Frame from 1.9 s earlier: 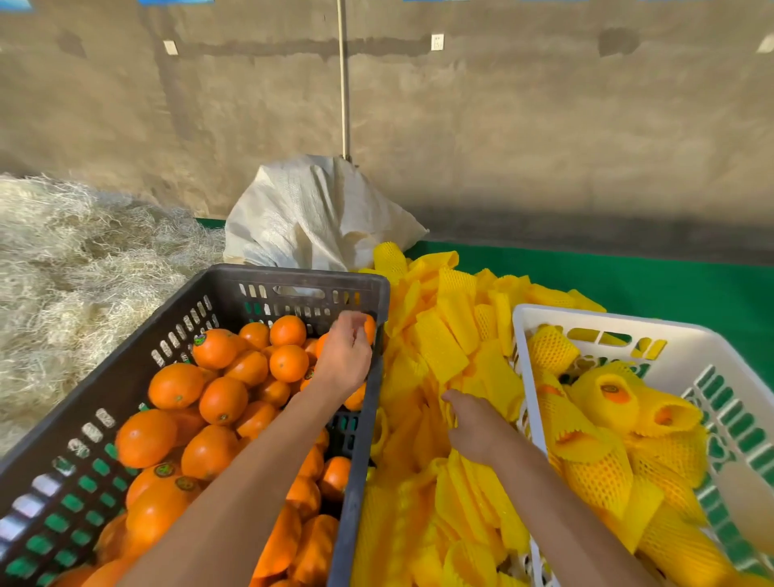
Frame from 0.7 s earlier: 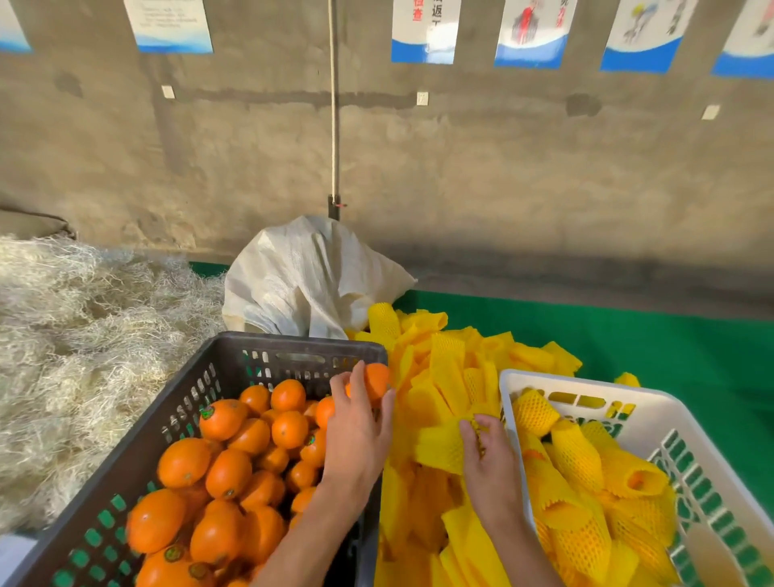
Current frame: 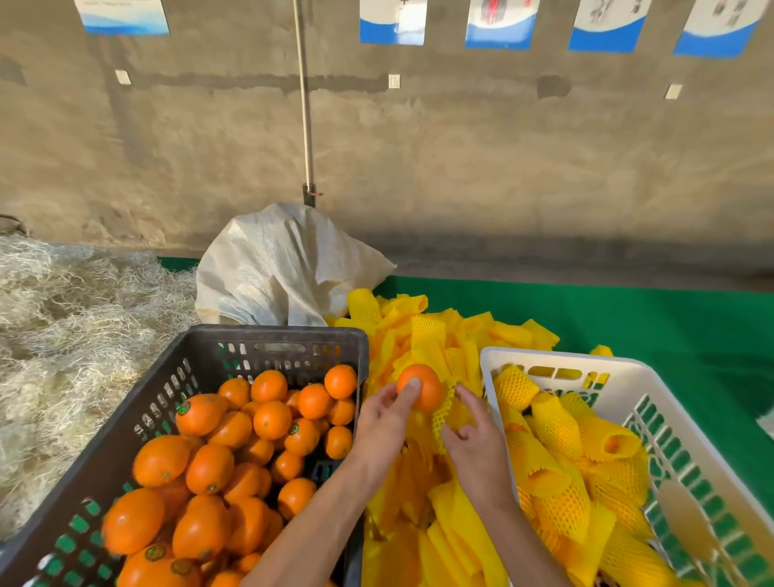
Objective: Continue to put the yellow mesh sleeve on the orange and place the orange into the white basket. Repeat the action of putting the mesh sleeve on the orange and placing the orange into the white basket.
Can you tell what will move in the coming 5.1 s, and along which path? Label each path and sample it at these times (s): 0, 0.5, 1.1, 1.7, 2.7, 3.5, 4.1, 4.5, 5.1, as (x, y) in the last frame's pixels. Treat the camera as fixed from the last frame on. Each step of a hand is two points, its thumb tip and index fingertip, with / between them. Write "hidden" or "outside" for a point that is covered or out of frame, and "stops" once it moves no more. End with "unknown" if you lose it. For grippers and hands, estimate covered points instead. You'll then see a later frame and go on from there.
orange: (420, 387) (444, 412) (432, 401) (425, 401) (424, 391) (619, 493) stops
yellow mesh sleeve: (445, 411) (463, 414) (461, 407) (432, 391) (424, 381) (620, 492) stops
orange: (340, 381) (340, 381) (340, 381) (340, 381) (340, 381) (343, 380) (340, 371) (380, 373) (402, 392)
yellow mesh sleeve: hidden hidden hidden hidden hidden hidden (462, 407) (460, 421) (436, 394)
left hand: (418, 378)/(412, 383) (442, 393)/(436, 404) (448, 393)/(417, 388) (428, 379)/(406, 383) (429, 392)/(407, 360) (341, 386)/(336, 364) (352, 379)/(328, 358) (403, 374)/(358, 348) (412, 381)/(402, 375)
right hand: (439, 423)/(451, 383) (427, 431)/(450, 385) (468, 402)/(466, 387) (440, 416)/(436, 415) (454, 406)/(445, 412) (425, 429)/(434, 408) (479, 444)/(478, 392) (466, 438)/(474, 403) (426, 418)/(431, 404)

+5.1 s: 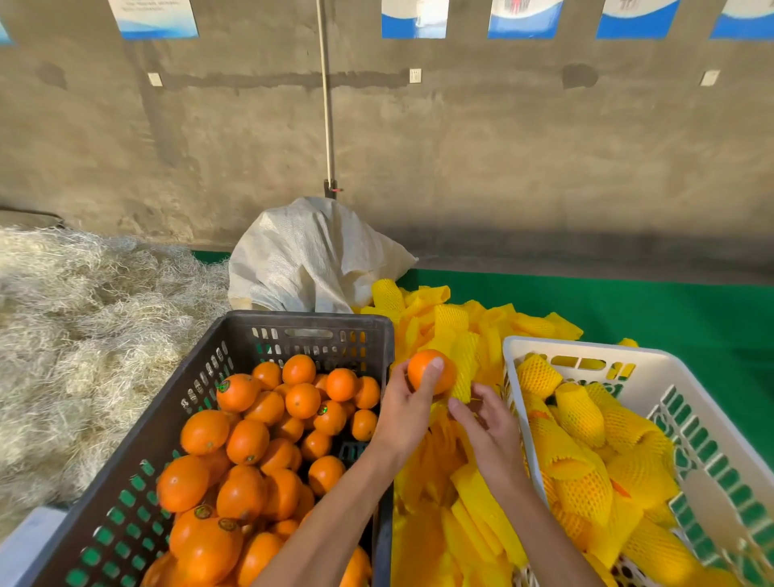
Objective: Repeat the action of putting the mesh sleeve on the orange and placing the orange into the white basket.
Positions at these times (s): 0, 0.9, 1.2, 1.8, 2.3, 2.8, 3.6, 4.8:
orange: (429, 372) (428, 375) (444, 397) (465, 406) (461, 399) (457, 390) (455, 392) (590, 420)
yellow mesh sleeve: (461, 375) (462, 391) (471, 409) (482, 411) (475, 373) (465, 367) (459, 379) (605, 439)
left hand: (439, 362)/(428, 357) (413, 349)/(427, 368) (462, 385)/(451, 379) (482, 394)/(476, 399) (483, 406)/(455, 382) (476, 400)/(445, 367) (470, 401)/(440, 361) (465, 395)/(474, 388)
right hand: (451, 398)/(456, 385) (475, 394)/(468, 385) (466, 405)/(462, 395) (460, 410)/(467, 394) (489, 390)/(491, 388) (480, 397)/(482, 384) (471, 409)/(475, 394) (468, 426)/(468, 414)

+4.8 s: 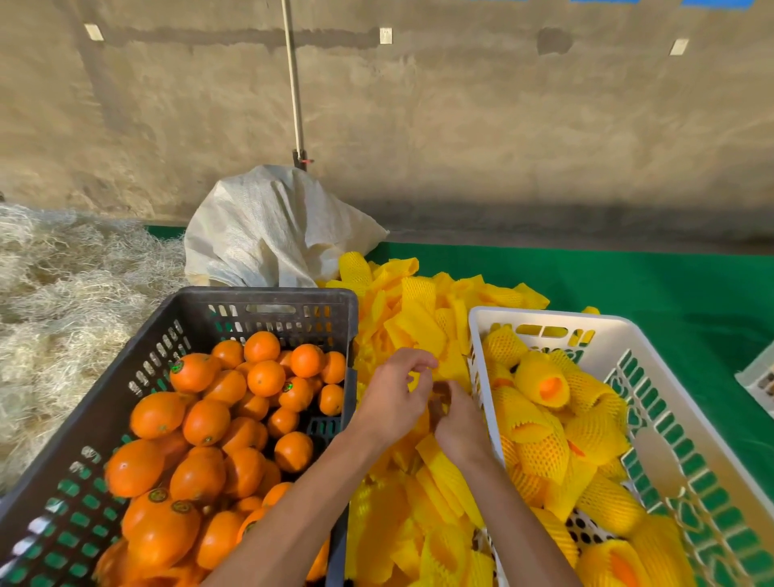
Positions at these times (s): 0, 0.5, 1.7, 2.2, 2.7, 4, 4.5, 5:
orange: hidden (299, 363) (358, 328) (400, 358) (377, 343) (426, 377) (419, 374) (410, 363)
yellow mesh sleeve: hidden (417, 412) (394, 435) (421, 389) (402, 391) (437, 403) (445, 377) (420, 339)
left hand: (427, 365)/(436, 358) (326, 342)/(329, 340) (377, 328)/(358, 328) (413, 347)/(397, 348) (364, 322)/(400, 346) (437, 364)/(430, 383) (444, 382)/(425, 367) (426, 365)/(404, 357)
right hand: (433, 396)/(433, 384) (423, 440)/(431, 432) (416, 380)/(438, 416) (412, 389)/(420, 374) (402, 391)/(400, 374) (434, 384)/(423, 382) (452, 362)/(443, 380) (429, 374)/(438, 351)

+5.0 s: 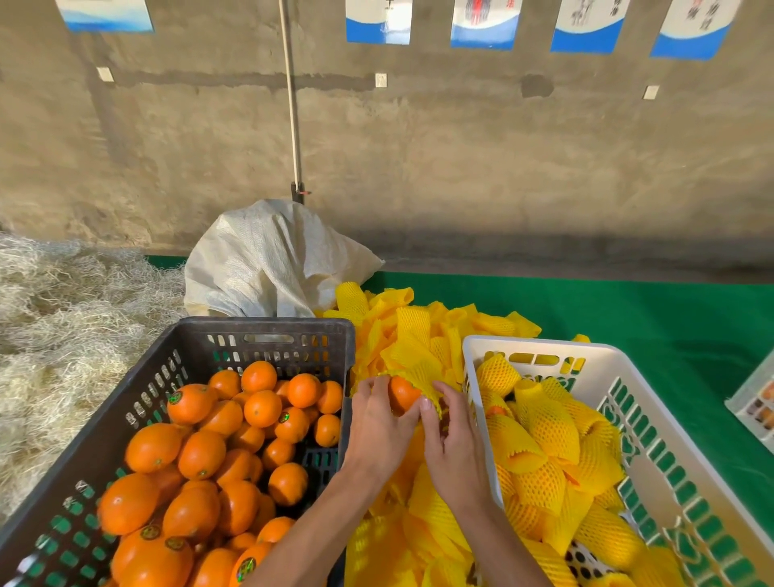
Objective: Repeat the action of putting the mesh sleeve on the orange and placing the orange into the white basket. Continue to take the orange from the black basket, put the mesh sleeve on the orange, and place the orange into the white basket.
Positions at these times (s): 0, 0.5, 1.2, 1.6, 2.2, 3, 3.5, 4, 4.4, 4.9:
orange: (406, 392) (415, 389) (424, 391) (419, 396) (416, 391) hidden hidden hidden hidden hidden
yellow mesh sleeve: (416, 368) (416, 365) (421, 377) (418, 378) (414, 381) (525, 403) stops
orange: hidden hidden hidden hidden hidden hidden hidden hidden (309, 472) (425, 401)
yellow mesh sleeve: hidden hidden hidden hidden hidden hidden (408, 430) (410, 435) (410, 434) (439, 438)
left hand: (422, 394)/(400, 386) (426, 400)/(400, 368) (412, 415)/(435, 391) (402, 398)/(399, 363) (416, 402)/(402, 387) (417, 390)/(431, 380) (321, 449)/(318, 459) unknown
right hand: (425, 403)/(434, 380) (432, 409)/(435, 385) (434, 401)/(445, 384) (435, 401)/(442, 389) (415, 406)/(434, 370) (461, 391)/(477, 380) (400, 492)/(413, 456) (426, 483)/(421, 467) (425, 420)/(420, 404) (424, 433)/(427, 410)

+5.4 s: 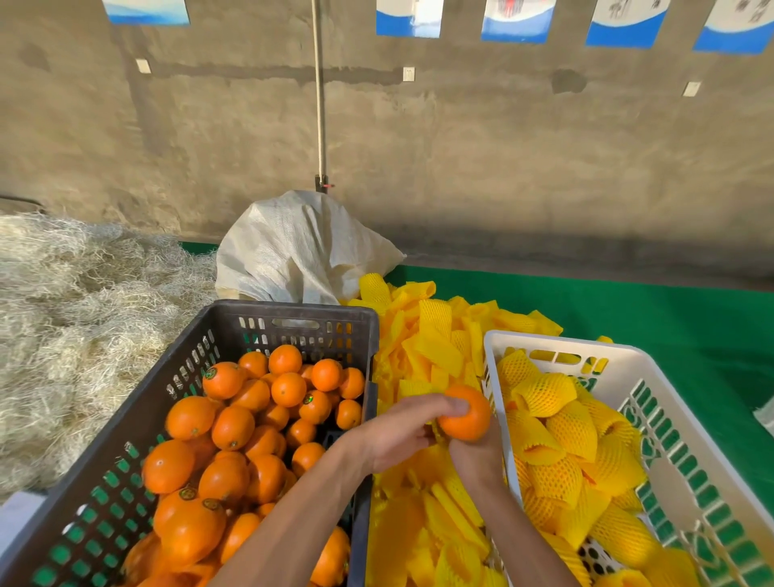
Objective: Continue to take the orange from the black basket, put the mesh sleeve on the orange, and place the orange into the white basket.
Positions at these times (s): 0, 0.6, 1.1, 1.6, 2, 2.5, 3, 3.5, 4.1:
orange: (464, 414) (442, 398) (425, 402) (424, 393) (436, 386) (440, 389) (448, 375) (444, 382) (470, 376)
yellow mesh sleeve: (451, 433) (461, 417) (447, 395) (436, 387) (439, 382) (448, 387) (446, 375) (444, 379) (471, 376)
left hand: (467, 404)/(468, 401) (458, 399)/(431, 411) (447, 411)/(419, 413) (430, 401)/(410, 368) (429, 400)/(419, 361) (437, 392)/(426, 373) (425, 370)/(440, 387) (420, 359)/(434, 372) (443, 363)/(453, 354)
right hand: (445, 411)/(448, 403) (457, 401)/(445, 403) (450, 396)/(448, 388) (433, 406)/(440, 389) (458, 389)/(472, 364) (485, 384)/(473, 390) (467, 385)/(463, 382) (465, 385)/(476, 369) (456, 380)/(461, 372)

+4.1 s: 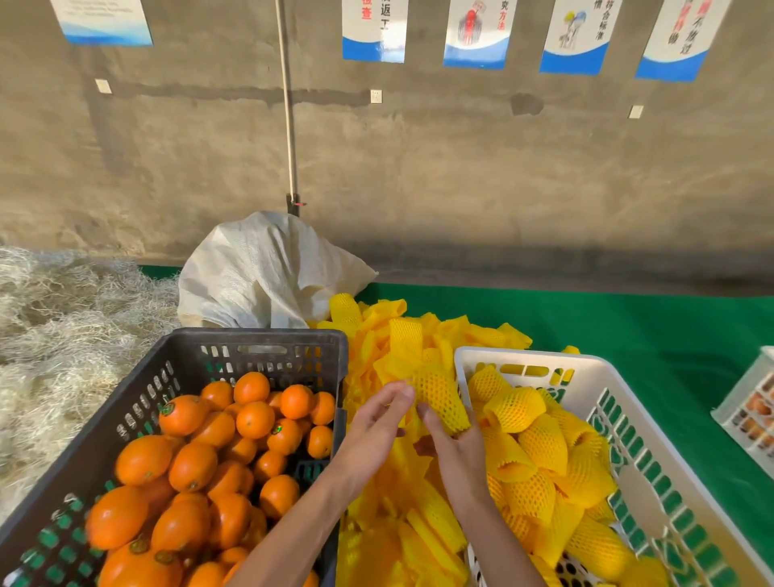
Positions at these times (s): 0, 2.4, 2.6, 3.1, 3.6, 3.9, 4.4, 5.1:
orange: hidden hidden hidden (399, 406) (410, 418) (426, 441) (405, 441) (408, 444)
yellow mesh sleeve: hidden (393, 425) (400, 428) (419, 436) (431, 434) (432, 459) (422, 454) (427, 445)

